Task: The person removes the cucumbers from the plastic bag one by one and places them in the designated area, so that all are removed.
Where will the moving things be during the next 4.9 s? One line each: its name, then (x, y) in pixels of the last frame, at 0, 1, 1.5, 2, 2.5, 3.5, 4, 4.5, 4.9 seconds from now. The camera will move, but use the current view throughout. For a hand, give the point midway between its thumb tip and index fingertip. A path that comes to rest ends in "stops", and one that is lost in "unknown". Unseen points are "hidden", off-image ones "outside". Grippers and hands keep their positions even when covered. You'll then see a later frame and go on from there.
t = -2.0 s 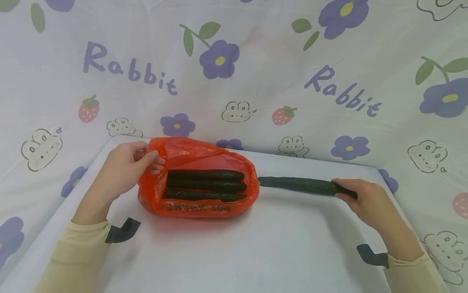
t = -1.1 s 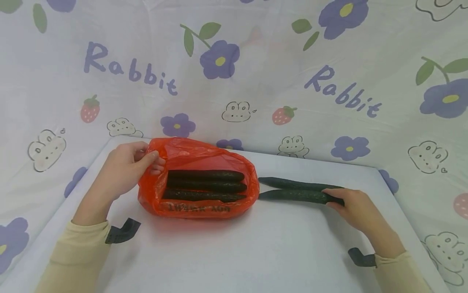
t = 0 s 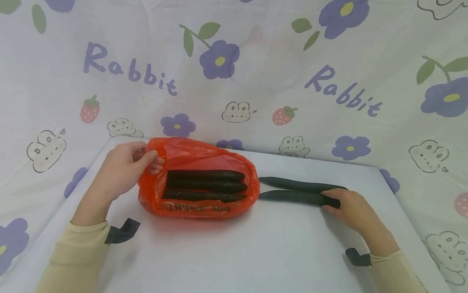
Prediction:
right hand: (318, 196) (315, 185) (302, 178) (289, 174) (277, 170) (254, 168) (242, 171) (234, 175) (228, 179)

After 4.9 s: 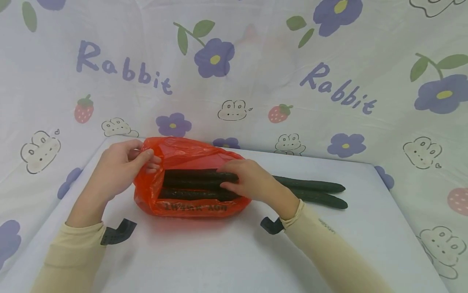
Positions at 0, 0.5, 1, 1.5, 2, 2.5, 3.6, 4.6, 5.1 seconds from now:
dark green cucumber: (200, 195) (200, 195) (200, 195) (200, 195) (198, 195) (196, 195) (194, 187) (197, 177) (203, 174)
right hand: (225, 178) (220, 186) (220, 192) (219, 189) (221, 193) (222, 194) (222, 186) (224, 174) (233, 170)

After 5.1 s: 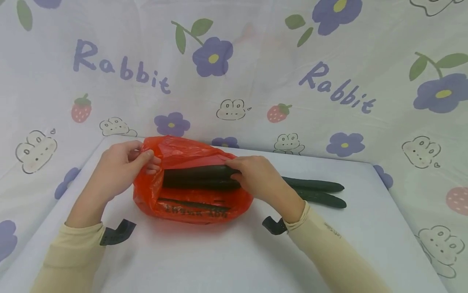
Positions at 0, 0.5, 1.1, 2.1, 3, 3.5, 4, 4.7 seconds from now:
dark green cucumber: (202, 174) (206, 174) (217, 172) (238, 173) (261, 176) (282, 177) (298, 180) (315, 187)
right hand: (232, 170) (240, 170) (255, 170) (273, 172) (293, 176) (308, 178) (321, 179) (337, 184)

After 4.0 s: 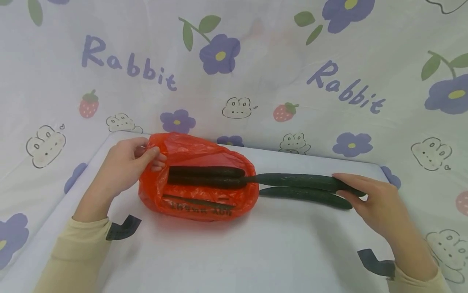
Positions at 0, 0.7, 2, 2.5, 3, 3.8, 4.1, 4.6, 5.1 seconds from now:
dark green cucumber: (304, 181) (321, 187) (318, 198) (315, 204) (311, 208) (307, 210) stops
right hand: (328, 180) (344, 186) (342, 199) (337, 203) (334, 206) (331, 210) (330, 210) (330, 209) (329, 201)

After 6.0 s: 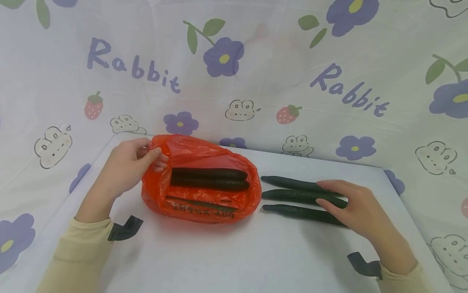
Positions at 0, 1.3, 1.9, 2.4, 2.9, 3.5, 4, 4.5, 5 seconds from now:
right hand: (314, 190) (274, 176) (264, 174) (256, 174) (245, 176) (235, 180) (230, 184) (226, 191) (226, 202)

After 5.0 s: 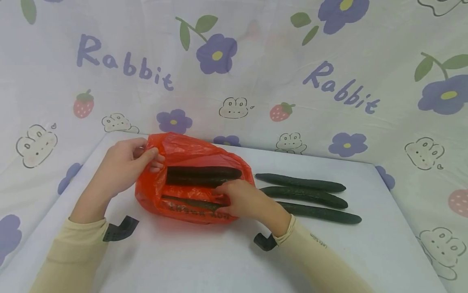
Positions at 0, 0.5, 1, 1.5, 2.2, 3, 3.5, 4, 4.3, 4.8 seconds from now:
dark green cucumber: (196, 203) (198, 204) (197, 204) (197, 204) (196, 204) (196, 193) (202, 184) (208, 181) (214, 181) (225, 181)
right hand: (221, 200) (226, 206) (223, 204) (219, 205) (218, 204) (222, 190) (233, 183) (242, 181) (248, 181) (260, 182)

